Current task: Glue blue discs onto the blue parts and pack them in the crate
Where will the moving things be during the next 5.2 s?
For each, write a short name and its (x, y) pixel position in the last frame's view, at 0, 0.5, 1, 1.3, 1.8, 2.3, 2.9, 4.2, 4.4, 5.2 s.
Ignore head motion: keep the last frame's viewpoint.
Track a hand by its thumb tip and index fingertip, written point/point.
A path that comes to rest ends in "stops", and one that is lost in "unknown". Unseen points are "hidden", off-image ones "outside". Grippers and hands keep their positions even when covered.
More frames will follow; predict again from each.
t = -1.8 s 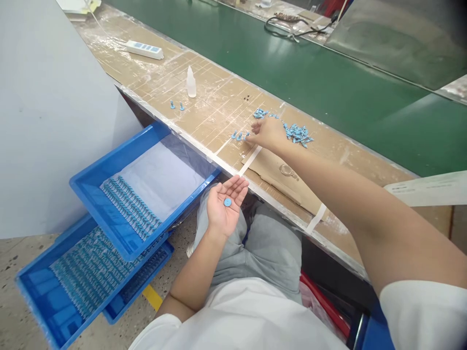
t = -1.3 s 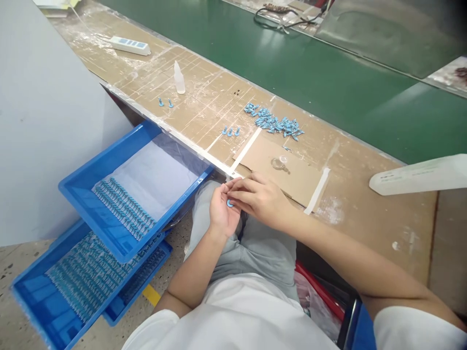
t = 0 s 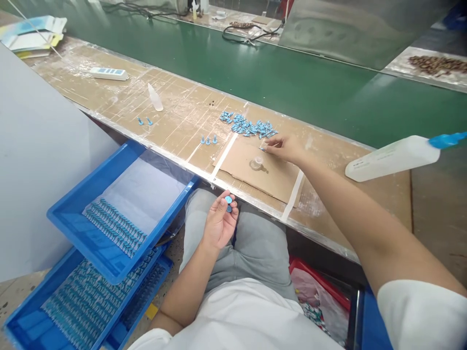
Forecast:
blue disc: (228, 199) (230, 198) (231, 199) (231, 198) (234, 199) (237, 190) (243, 193) (236, 197) (236, 197) (236, 205)
small blue part: hidden hidden (272, 143) (270, 148) (260, 159) (269, 155) (252, 190) (243, 195) (244, 194) (243, 200)
left hand: (225, 199)/(226, 193) (228, 198)/(228, 192) (229, 197)/(229, 192) (229, 199)/(229, 192) (233, 202)/(233, 193) (235, 191)/(236, 186) (241, 195)/(245, 189) (237, 201)/(235, 192) (236, 200)/(236, 192) (234, 204)/(235, 200)
right hand: (265, 148)/(266, 145) (273, 145)/(275, 146) (271, 147)/(273, 143) (270, 147)/(272, 145) (263, 160)/(261, 157) (270, 156)/(272, 150) (254, 195)/(257, 186) (244, 202)/(246, 191) stops

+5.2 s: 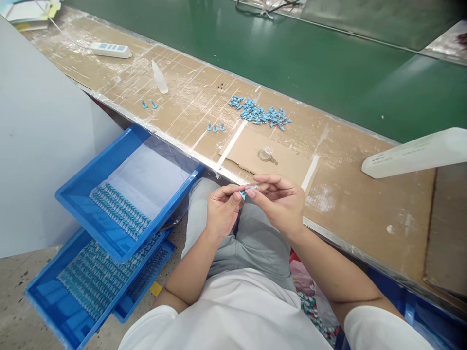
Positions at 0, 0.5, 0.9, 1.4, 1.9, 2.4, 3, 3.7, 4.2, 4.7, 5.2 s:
blue disc: (242, 195) (233, 201) (217, 142) (218, 138) stops
blue disc: hidden hidden (199, 190) (191, 191) (198, 189) (224, 199) (216, 186) (226, 187) (230, 189) (232, 187) (233, 185)
small blue part: (250, 191) (240, 193) (221, 136) (220, 135) stops
small blue part: hidden hidden hidden hidden hidden hidden (285, 128) (282, 141) (277, 144) (272, 148) (275, 145)
left hand: (240, 194)/(242, 190) (231, 200)/(228, 196) (186, 180)/(197, 171) (178, 183)/(188, 172) (189, 184)/(197, 171) (221, 200)/(226, 190) (215, 187)/(215, 180) (224, 189)/(225, 182) (230, 190)/(230, 183) (232, 189)/(230, 183) (233, 186)/(232, 181)
right hand: (249, 192)/(253, 179) (233, 196)/(235, 180) (218, 138)/(226, 127) (219, 133)/(223, 125) (202, 193)/(203, 187) (226, 200)/(235, 196) (287, 128)/(292, 127) (283, 141)/(279, 141) (279, 145)/(280, 140) (276, 148)/(273, 145) (277, 146)/(277, 143)

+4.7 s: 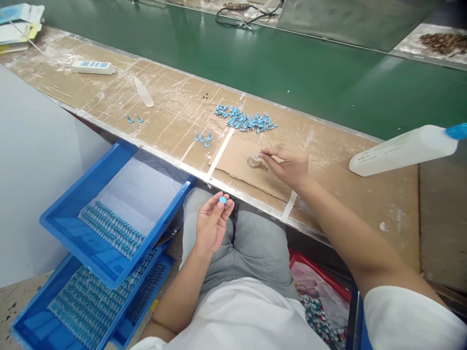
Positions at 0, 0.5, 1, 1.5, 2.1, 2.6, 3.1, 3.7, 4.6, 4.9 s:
blue disc: (223, 199) (223, 197) (236, 194) (234, 199) (231, 200) (230, 200) (231, 199) (229, 203) (199, 211) (201, 215)
small blue part: (260, 156) (263, 153) (254, 186) (243, 197) (238, 199) (236, 200) (239, 195) (236, 196) (202, 201) (205, 205)
left hand: (222, 202)/(221, 195) (223, 199)/(222, 193) (233, 195)/(236, 188) (232, 201)/(233, 193) (231, 205)/(229, 195) (233, 206)/(228, 197) (233, 204)/(229, 194) (227, 205)/(226, 197) (198, 214)/(193, 208) (201, 216)/(193, 210)
right hand: (264, 156)/(260, 153) (264, 154)/(264, 150) (258, 190)/(261, 180) (247, 204)/(249, 194) (241, 206)/(243, 197) (238, 207)/(237, 199) (241, 202)/(245, 185) (236, 201)/(239, 183) (199, 209)/(202, 190) (200, 213)/(205, 187)

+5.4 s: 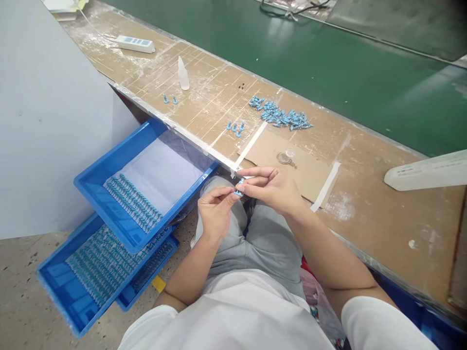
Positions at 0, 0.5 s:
blue disc: (239, 193) (235, 143)
small blue part: (242, 184) (238, 139)
left hand: (240, 195)/(230, 190) (235, 188)/(229, 181)
right hand: (240, 189)/(238, 173) (238, 142)/(243, 135)

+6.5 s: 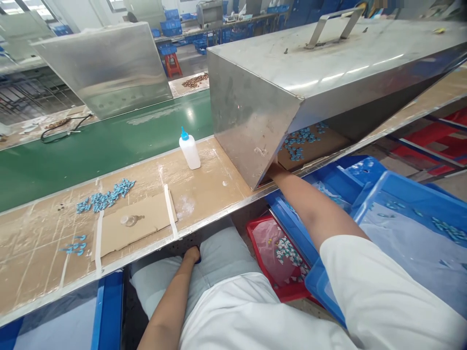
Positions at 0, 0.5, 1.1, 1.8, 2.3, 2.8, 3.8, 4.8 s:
blue disc: hidden hidden hidden (119, 279) (121, 269) (116, 271) (90, 291) (100, 283)
few blue discs: hidden hidden hidden hidden (127, 274) (117, 284) (96, 306) (105, 300)
pile of small blue parts: (106, 197) (106, 197) (106, 197) (106, 197) (106, 197) (106, 197) (118, 192) (123, 191)
left hand: (204, 253)/(200, 250) (206, 245)/(208, 244) (134, 253)/(141, 239) (114, 265)/(123, 253) (116, 266)/(119, 264) (111, 274)/(118, 263) (85, 296)/(88, 288) (97, 289)/(96, 281)

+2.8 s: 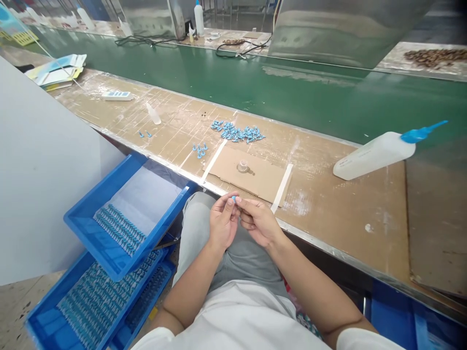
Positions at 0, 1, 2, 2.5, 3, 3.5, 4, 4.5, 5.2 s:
blue disc: (234, 199) (202, 189) (210, 191) (212, 191) (215, 185) (219, 182) (223, 185) (226, 181) (232, 186)
few blue discs: (222, 205) (200, 202) (207, 205) (209, 206) (212, 200) (216, 197) (219, 197) (221, 197) hidden
pile of small blue parts: (238, 132) (244, 130) (256, 134) (252, 133) (255, 138) stops
small blue part: hidden hidden hidden hidden (256, 154) (257, 151) (246, 161) (250, 156) (235, 181)
left hand: (233, 198)/(236, 194) (199, 189)/(201, 185) (208, 193)/(208, 187) (210, 193)/(210, 187) (213, 187)/(213, 181) (217, 184)/(217, 179) (221, 188)/(220, 182) (223, 184)/(223, 179) (229, 188)/(229, 183)
right hand: (238, 197)/(238, 208) (212, 131)/(211, 127) (241, 150)/(235, 151) (245, 146)/(243, 146) (258, 155)/(257, 153) (257, 154)/(259, 150) (248, 162)/(245, 161) (249, 158)/(252, 152) (237, 186)/(240, 178)

